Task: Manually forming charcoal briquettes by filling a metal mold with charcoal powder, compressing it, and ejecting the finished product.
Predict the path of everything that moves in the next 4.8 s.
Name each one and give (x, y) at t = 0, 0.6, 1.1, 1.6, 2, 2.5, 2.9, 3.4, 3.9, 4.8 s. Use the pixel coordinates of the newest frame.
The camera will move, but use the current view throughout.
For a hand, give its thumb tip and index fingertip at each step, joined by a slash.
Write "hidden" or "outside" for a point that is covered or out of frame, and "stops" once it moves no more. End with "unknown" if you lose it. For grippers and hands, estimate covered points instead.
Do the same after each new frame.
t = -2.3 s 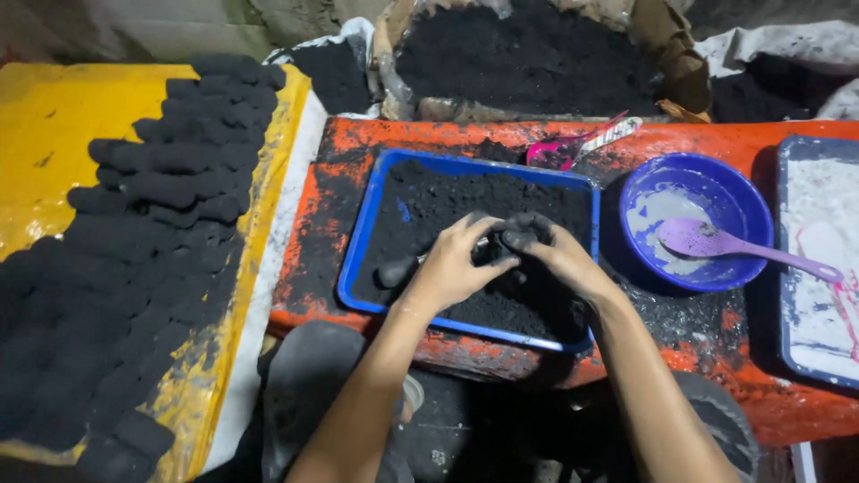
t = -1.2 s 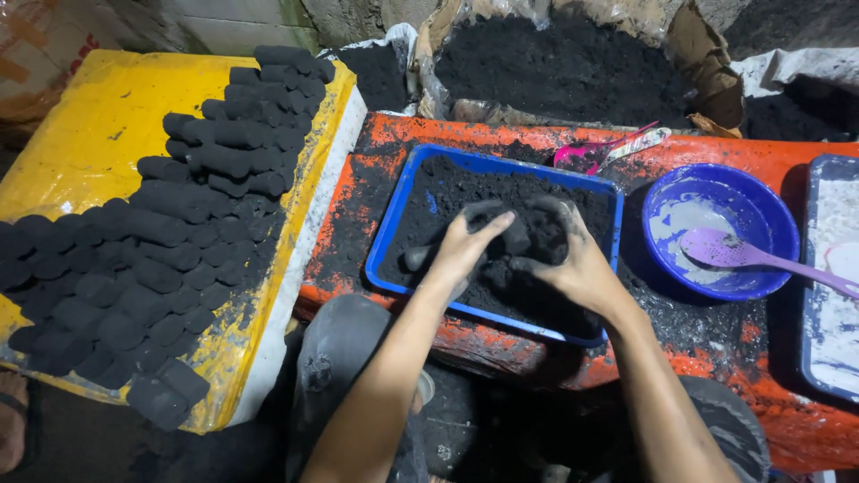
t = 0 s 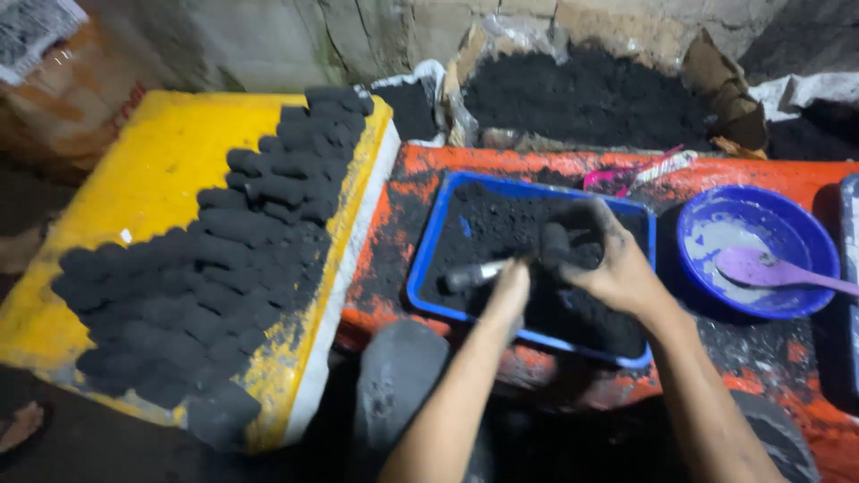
cylindrical charcoal briquette: (554, 246) (233, 306) hidden hidden hidden hidden hidden hidden hidden hidden
metal tube mold: (498, 268) (498, 268) (498, 268) (498, 268) (498, 268) (521, 264) (539, 260) (562, 255) (563, 251) (580, 278)
dark plunger rod with knob handle: (468, 278) (468, 278) (468, 278) (468, 278) (468, 278) (503, 272) (536, 267) (545, 246) (551, 248) (529, 237)
left hand: (530, 250)/(538, 259) (629, 284)/(626, 287) (624, 282)/(628, 282) (623, 278)/(628, 280) (580, 239)/(566, 238) (488, 277)/(474, 261) (535, 290)/(526, 248) (537, 237)/(509, 229) (532, 231)/(507, 233) (501, 197)/(489, 206)
right hand: (553, 267)/(562, 214) (265, 345)/(208, 268) (208, 344)/(118, 320) (198, 328)/(163, 330) (235, 312)/(191, 292) (485, 265)/(460, 209) (557, 306)/(549, 251) (572, 272)/(572, 238) (580, 272)/(576, 232) (585, 301)/(589, 296)

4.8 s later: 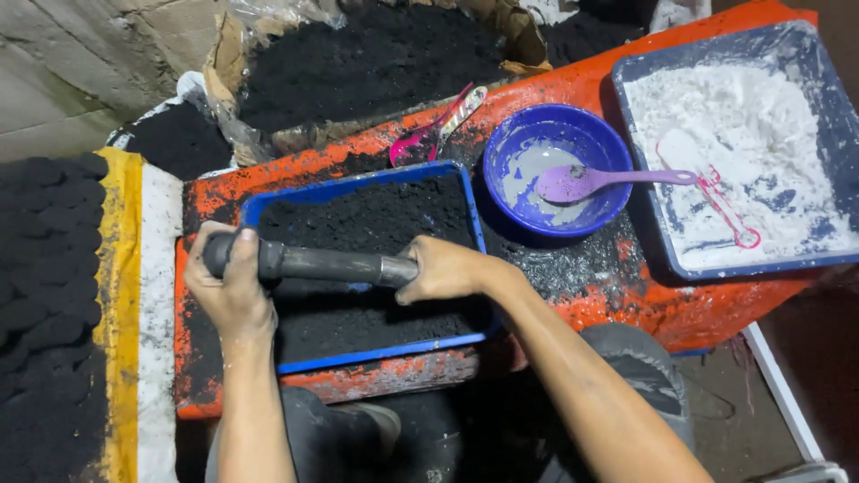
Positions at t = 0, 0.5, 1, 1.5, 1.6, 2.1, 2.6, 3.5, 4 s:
metal tube mold: (399, 271) (394, 256) (401, 255) (415, 206) (417, 202) (378, 248) (374, 257) (386, 225) (418, 193)
dark plunger rod with knob handle: (302, 262) (297, 257) (300, 257) (258, 261) (308, 259) (304, 267) stops
left hand: (247, 230)/(241, 245) (232, 229)/(237, 252) (240, 229)/(248, 254) (205, 237)/(211, 255) (274, 238)/(266, 243) (368, 248)/(360, 222) (355, 241)/(376, 240) (363, 228)/(385, 234) (388, 254)/(371, 224)
right hand: (399, 302)/(409, 290) (400, 280)/(406, 262) (411, 271)/(417, 265) (406, 232)/(438, 173) (406, 224)/(422, 181) (360, 269)/(347, 227) (355, 279)/(344, 243) (360, 249)/(365, 237) (394, 212)/(402, 197)

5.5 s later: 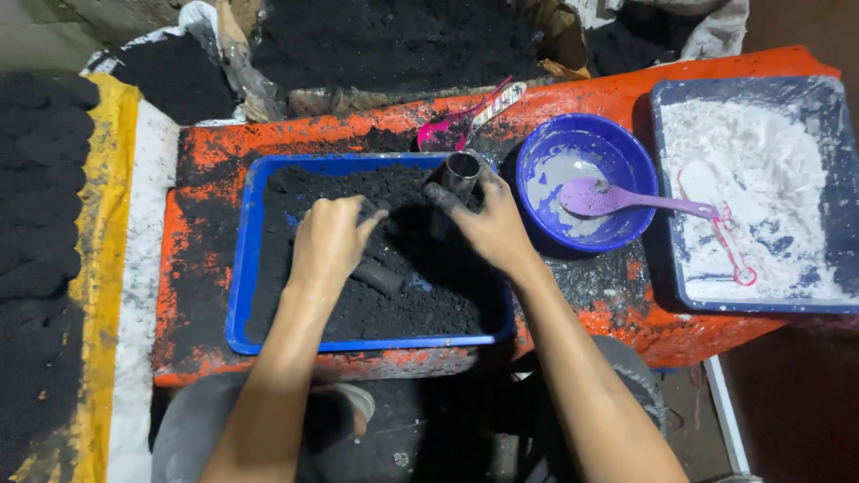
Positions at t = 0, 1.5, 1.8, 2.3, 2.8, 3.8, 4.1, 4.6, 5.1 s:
metal tube mold: (455, 188) (325, 172) (331, 173) (333, 172) (332, 174) (337, 173) (347, 172) (341, 168) (334, 170)
left hand: (374, 221)/(363, 204) (350, 187)/(328, 182) (354, 190)/(335, 185) (355, 190)/(336, 185) (355, 190)/(336, 183) (362, 190)/(340, 186) (369, 190)/(348, 185) (367, 183)/(345, 179) (358, 187)/(336, 181)
right hand: (430, 193)/(442, 176) (423, 230)/(426, 222) (424, 223)/(423, 208) (431, 222)/(430, 211) (428, 238)/(430, 182) (434, 229)/(435, 215) (430, 230)/(429, 213) (443, 248)/(440, 228) (453, 274)/(445, 228)

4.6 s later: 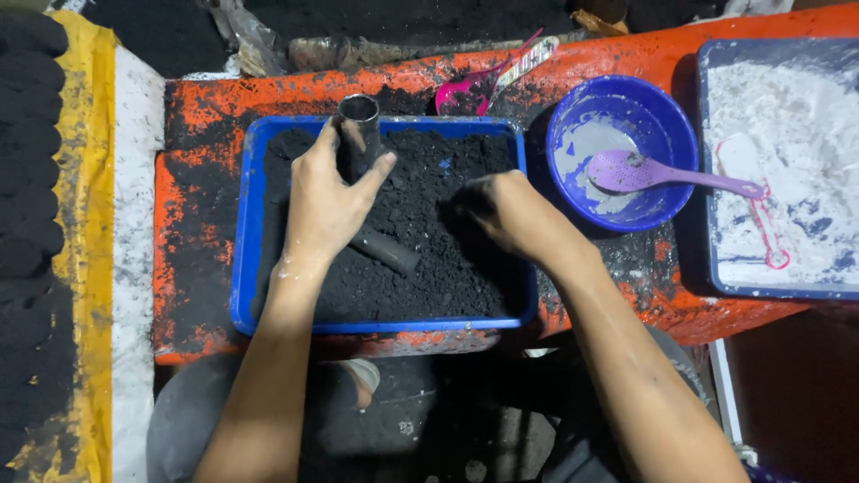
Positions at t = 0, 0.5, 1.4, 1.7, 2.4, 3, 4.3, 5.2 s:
metal tube mold: (360, 136) (351, 138) (355, 139) (355, 139) (354, 138) (359, 140) (362, 126) (310, 149)
left hand: (389, 154)/(363, 149) (379, 159)/(354, 151) (379, 161)/(360, 153) (379, 162)/(359, 153) (378, 159)/(355, 150) (381, 161)/(358, 152) (411, 147)/(379, 144) (349, 161)/(314, 159)
right hand: (467, 228)/(463, 204) (478, 256)/(468, 205) (441, 212)/(442, 187) (452, 205)/(462, 202) (452, 236)/(446, 223) (443, 229)/(429, 200) (431, 188)/(439, 162) (405, 224)/(398, 186)

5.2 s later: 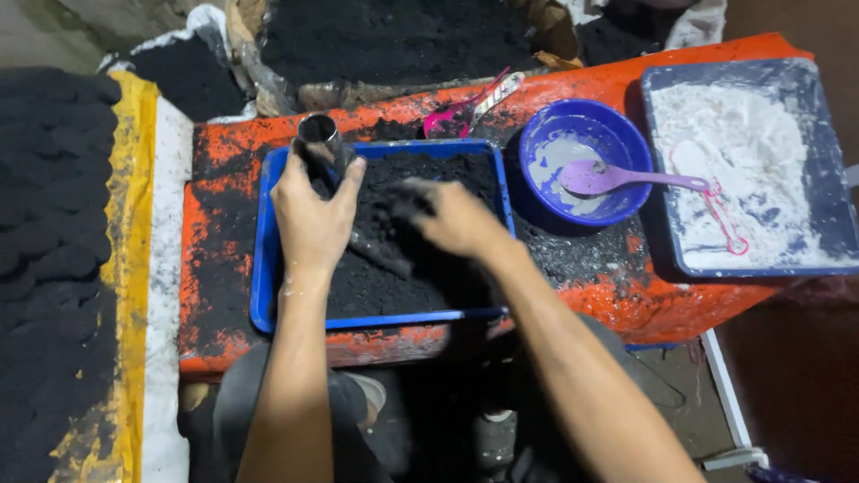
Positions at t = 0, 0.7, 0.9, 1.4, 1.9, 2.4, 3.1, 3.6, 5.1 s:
metal tube mold: (326, 152) (352, 154) (345, 155) (356, 154) (373, 169) (374, 169) (363, 165) (364, 163) (355, 158)
left hand: (357, 159)/(329, 160) (379, 161)/(354, 152) (370, 166)/(348, 157) (380, 166)/(356, 149) (392, 183)/(368, 159) (392, 186)/(369, 158) (384, 182)/(355, 154) (386, 181)/(360, 155) (381, 169)/(361, 163)
right hand: (403, 213)/(396, 185) (408, 219)/(396, 187) (408, 236)/(392, 212) (473, 213)/(460, 164) (458, 246)/(458, 207) (442, 249)/(437, 240) (470, 244)/(455, 229) (490, 268)/(472, 235) (448, 237)/(434, 189)

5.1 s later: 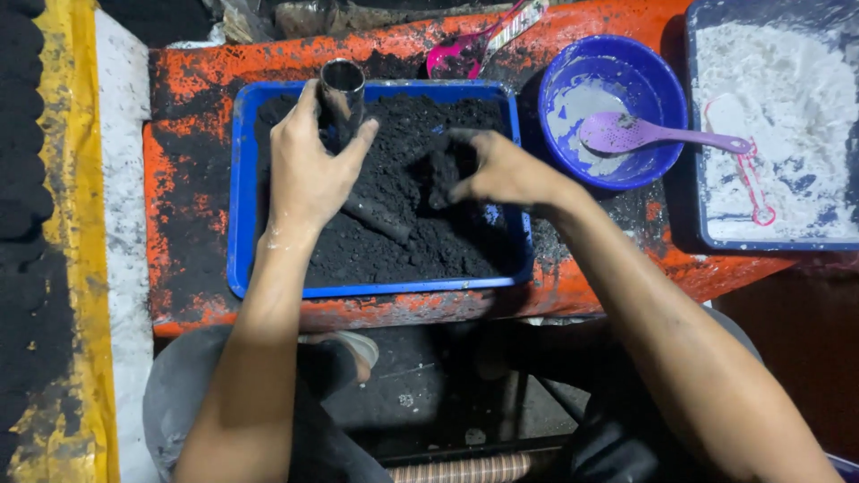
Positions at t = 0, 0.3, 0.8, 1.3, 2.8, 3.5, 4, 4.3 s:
left hand: (375, 117)/(350, 108) (375, 120)/(348, 100) (374, 120)/(330, 82) (373, 120)/(348, 116) (378, 122)/(354, 102) stops
right hand: (452, 201)/(437, 142) (458, 171)/(451, 175) (446, 182)/(428, 175) (443, 155)/(465, 171) (451, 209)/(418, 167) (442, 169)/(460, 158) (424, 216)/(405, 180) (431, 216)/(408, 170)

